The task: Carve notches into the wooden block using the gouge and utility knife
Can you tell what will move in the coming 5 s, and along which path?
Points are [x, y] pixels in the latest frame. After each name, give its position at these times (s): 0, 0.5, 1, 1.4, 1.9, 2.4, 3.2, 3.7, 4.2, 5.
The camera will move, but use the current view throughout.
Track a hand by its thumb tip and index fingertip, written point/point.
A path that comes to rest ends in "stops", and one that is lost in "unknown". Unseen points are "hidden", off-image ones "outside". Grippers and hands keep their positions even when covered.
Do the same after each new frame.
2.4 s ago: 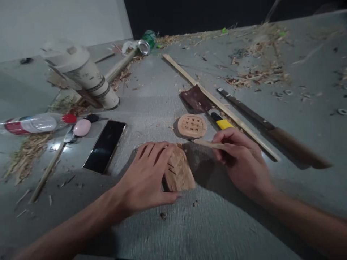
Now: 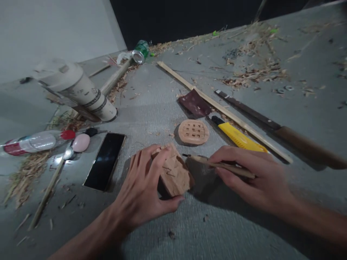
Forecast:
wooden-handled carving gouge: [219, 165] [213, 173] [205, 175] [202, 176] [206, 176] [209, 171] [207, 168] [208, 169] [208, 171] [212, 163]
left hand: [173, 189]/[170, 150] [176, 193]/[173, 151] [177, 191]/[171, 154] [177, 189]/[173, 153] [178, 192]/[168, 145] [179, 193]/[166, 145] [179, 190]/[170, 149] [179, 194]/[174, 150] [177, 193]/[178, 152] [175, 192]/[175, 148]
right hand: [217, 164]/[211, 166] [215, 175]/[204, 175] [208, 184]/[199, 186] [207, 182]/[199, 186] [208, 178]/[196, 178] [210, 174]/[198, 171] [206, 169]/[211, 178] [206, 172]/[206, 176] [206, 173]/[208, 179] [209, 164]/[208, 168]

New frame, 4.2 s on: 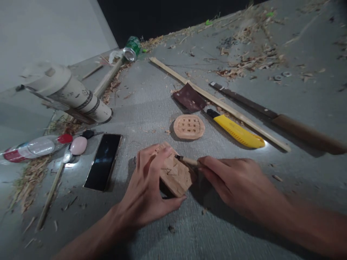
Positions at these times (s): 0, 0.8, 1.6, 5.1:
rectangular carved wooden block: [175, 172] [175, 171] [176, 174] [169, 200]
wooden-handled carving gouge: [205, 165] [209, 157] [210, 165] [214, 161]
left hand: [176, 189]/[173, 149] [173, 188]/[169, 144] [173, 191]/[172, 148] [178, 232]/[163, 160]
right hand: [203, 167]/[205, 173] [206, 158]/[206, 162] [203, 165]/[209, 174] [211, 163]/[212, 166]

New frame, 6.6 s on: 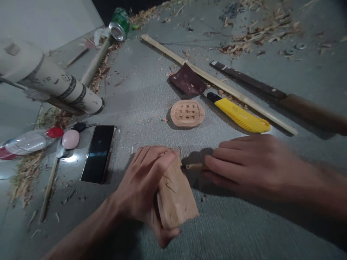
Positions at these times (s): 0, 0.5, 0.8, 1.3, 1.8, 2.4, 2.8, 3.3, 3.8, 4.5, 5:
rectangular carved wooden block: [176, 191] [176, 195] [170, 183] [171, 179] [174, 168] [174, 170] [172, 164] [170, 161] stops
wooden-handled carving gouge: [210, 166] [211, 174] [214, 172] [208, 165] [208, 154] [213, 149] [210, 149] [210, 159] [209, 160] [208, 163] [207, 163]
left hand: [185, 231]/[180, 158] [186, 233]/[187, 165] [176, 235]/[175, 152] [180, 199]/[173, 146] [170, 176]/[169, 140] [172, 190]/[170, 142] [171, 183]/[169, 139] [172, 180]/[166, 136] [174, 183]/[166, 137] [172, 182]/[168, 138] [171, 181]/[168, 139]
right hand: [209, 166]/[215, 171] [212, 175]/[226, 184] [211, 171]/[223, 177] [207, 168]/[220, 174] [212, 154]/[213, 161] [210, 149]/[213, 155] [206, 150]/[210, 154] [205, 159]/[206, 160] [203, 160]/[204, 161] [204, 166]/[201, 166] [202, 166]/[202, 166]

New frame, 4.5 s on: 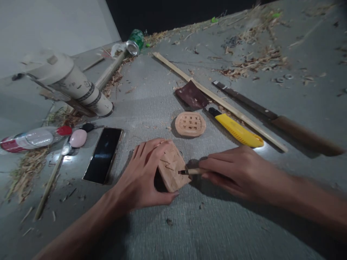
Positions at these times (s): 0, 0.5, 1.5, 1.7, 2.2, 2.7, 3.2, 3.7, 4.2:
wooden-handled carving gouge: [208, 171] [206, 171] [202, 177] [205, 173] [208, 169] stops
left hand: [172, 188]/[172, 145] [171, 187]/[172, 145] [173, 188]/[177, 142] [173, 187]/[176, 140] [175, 198]/[175, 141] [175, 200]/[174, 141] [176, 193]/[175, 140] [177, 190]/[167, 134] [180, 190]/[160, 136]

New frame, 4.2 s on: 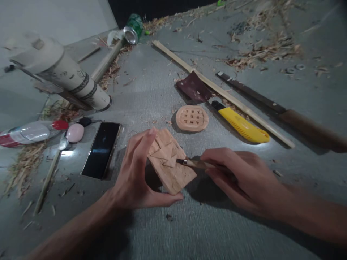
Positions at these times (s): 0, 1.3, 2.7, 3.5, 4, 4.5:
rectangular carved wooden block: [170, 162] [167, 160] [164, 159] [171, 164] stops
left hand: [181, 186]/[160, 130] [181, 199]/[151, 130] [176, 190]/[147, 123] [179, 189]/[166, 135] [181, 192]/[162, 132] [182, 196]/[161, 133]
right hand: [210, 169]/[201, 165] [220, 166]/[212, 165] [213, 165]/[214, 173] [210, 168]/[204, 169] stops

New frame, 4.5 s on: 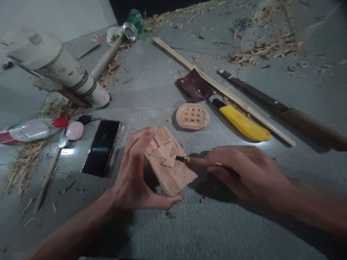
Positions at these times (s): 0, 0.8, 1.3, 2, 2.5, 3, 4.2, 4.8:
rectangular carved wooden block: [169, 162] [170, 161] [170, 161] [170, 159] [170, 158] [176, 165] stops
wooden-handled carving gouge: [209, 162] [209, 163] [210, 163] [210, 159] [212, 154] [212, 157] stops
left hand: [182, 194]/[161, 130] [181, 192]/[159, 131] [181, 191]/[160, 131] [180, 190]/[157, 127] [179, 186]/[161, 128] [180, 191]/[176, 139] [176, 191]/[176, 138] [180, 195]/[178, 150]
right hand: [210, 165]/[204, 166] [210, 165]/[203, 166] [211, 164]/[206, 164] [214, 161]/[209, 162] [214, 156]/[211, 156] [211, 159]/[212, 164] [209, 162]/[209, 166] [214, 161]/[213, 166]

